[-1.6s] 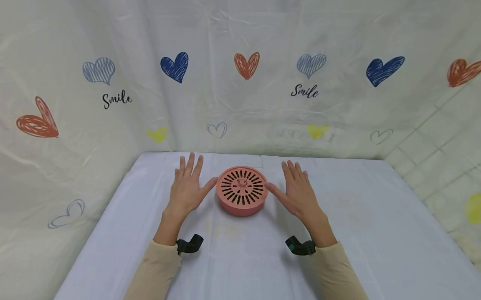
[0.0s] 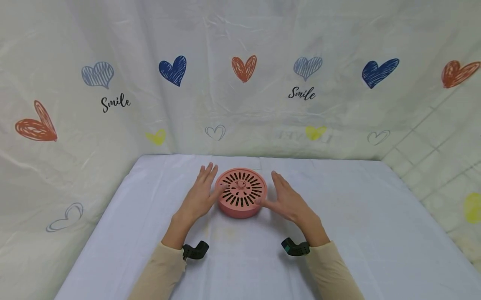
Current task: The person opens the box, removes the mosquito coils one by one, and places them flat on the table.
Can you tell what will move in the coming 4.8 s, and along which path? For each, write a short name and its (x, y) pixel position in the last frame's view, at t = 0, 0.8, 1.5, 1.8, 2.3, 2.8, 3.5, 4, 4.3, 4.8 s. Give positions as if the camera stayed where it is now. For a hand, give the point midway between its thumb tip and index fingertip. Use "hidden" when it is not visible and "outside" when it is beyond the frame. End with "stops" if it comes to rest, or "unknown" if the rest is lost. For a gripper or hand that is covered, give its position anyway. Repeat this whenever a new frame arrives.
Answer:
pink slotted round lid: (241, 188) (241, 188) (241, 188) (241, 188) (243, 189) (243, 189) (242, 189) (241, 187) (236, 184) (226, 180)
left hand: (227, 176) (233, 181) (239, 184) (243, 182) (246, 183) (245, 182) (245, 181) (243, 180) (239, 177) (228, 173)
right hand: (272, 185) (267, 192) (261, 196) stops

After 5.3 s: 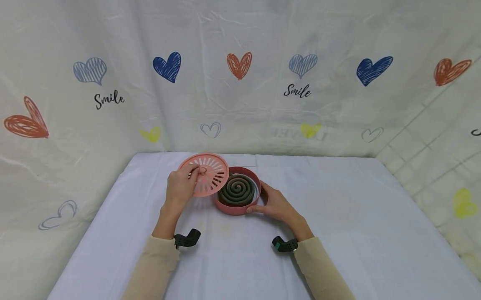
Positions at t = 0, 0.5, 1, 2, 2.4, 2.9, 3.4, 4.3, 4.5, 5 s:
pink slotted round lid: (204, 175) (189, 174) (181, 175) (174, 180) (173, 182) stops
left hand: (205, 168) (190, 168) (181, 169) (174, 173) (173, 175) (172, 178) (173, 178) (173, 168) (175, 166) (194, 171)

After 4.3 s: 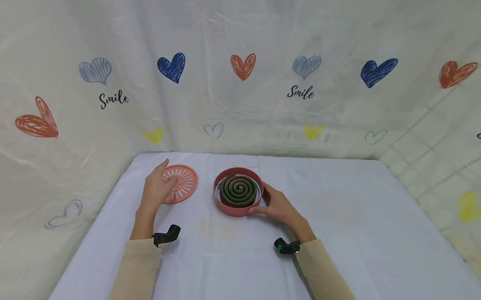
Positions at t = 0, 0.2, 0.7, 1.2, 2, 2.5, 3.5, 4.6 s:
left hand: (176, 168) (178, 166) (197, 171) (217, 182) (221, 188) stops

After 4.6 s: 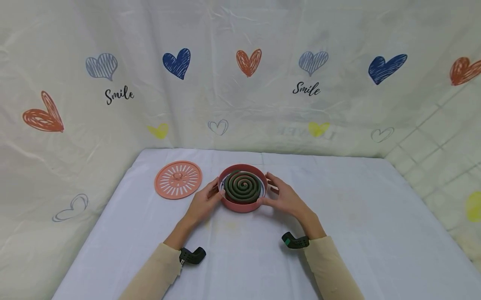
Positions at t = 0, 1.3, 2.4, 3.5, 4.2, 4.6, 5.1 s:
right hand: (268, 187) (262, 176) (258, 179) stops

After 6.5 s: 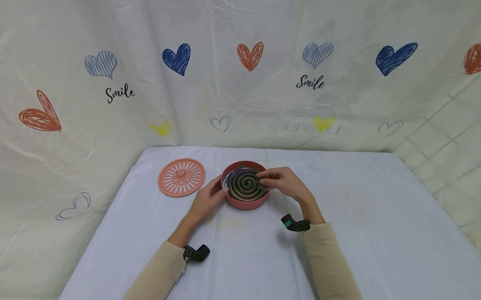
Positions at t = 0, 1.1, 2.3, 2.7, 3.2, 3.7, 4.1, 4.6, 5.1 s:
dark green mosquito coil: (247, 183) (248, 182) (263, 161) (275, 156) (282, 157) (285, 160) (287, 162) stops
right hand: (266, 180) (265, 179) (283, 162) (294, 158) (299, 159) (302, 163) (303, 165) (303, 167) (302, 169)

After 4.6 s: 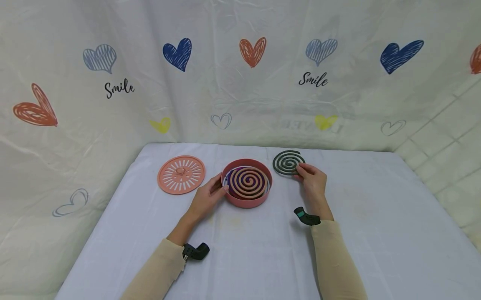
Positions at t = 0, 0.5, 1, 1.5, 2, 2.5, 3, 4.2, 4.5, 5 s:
right hand: (305, 165) (303, 167) (304, 167) (306, 168) (308, 164) (308, 160) (306, 158) (293, 155) (289, 156) (282, 159)

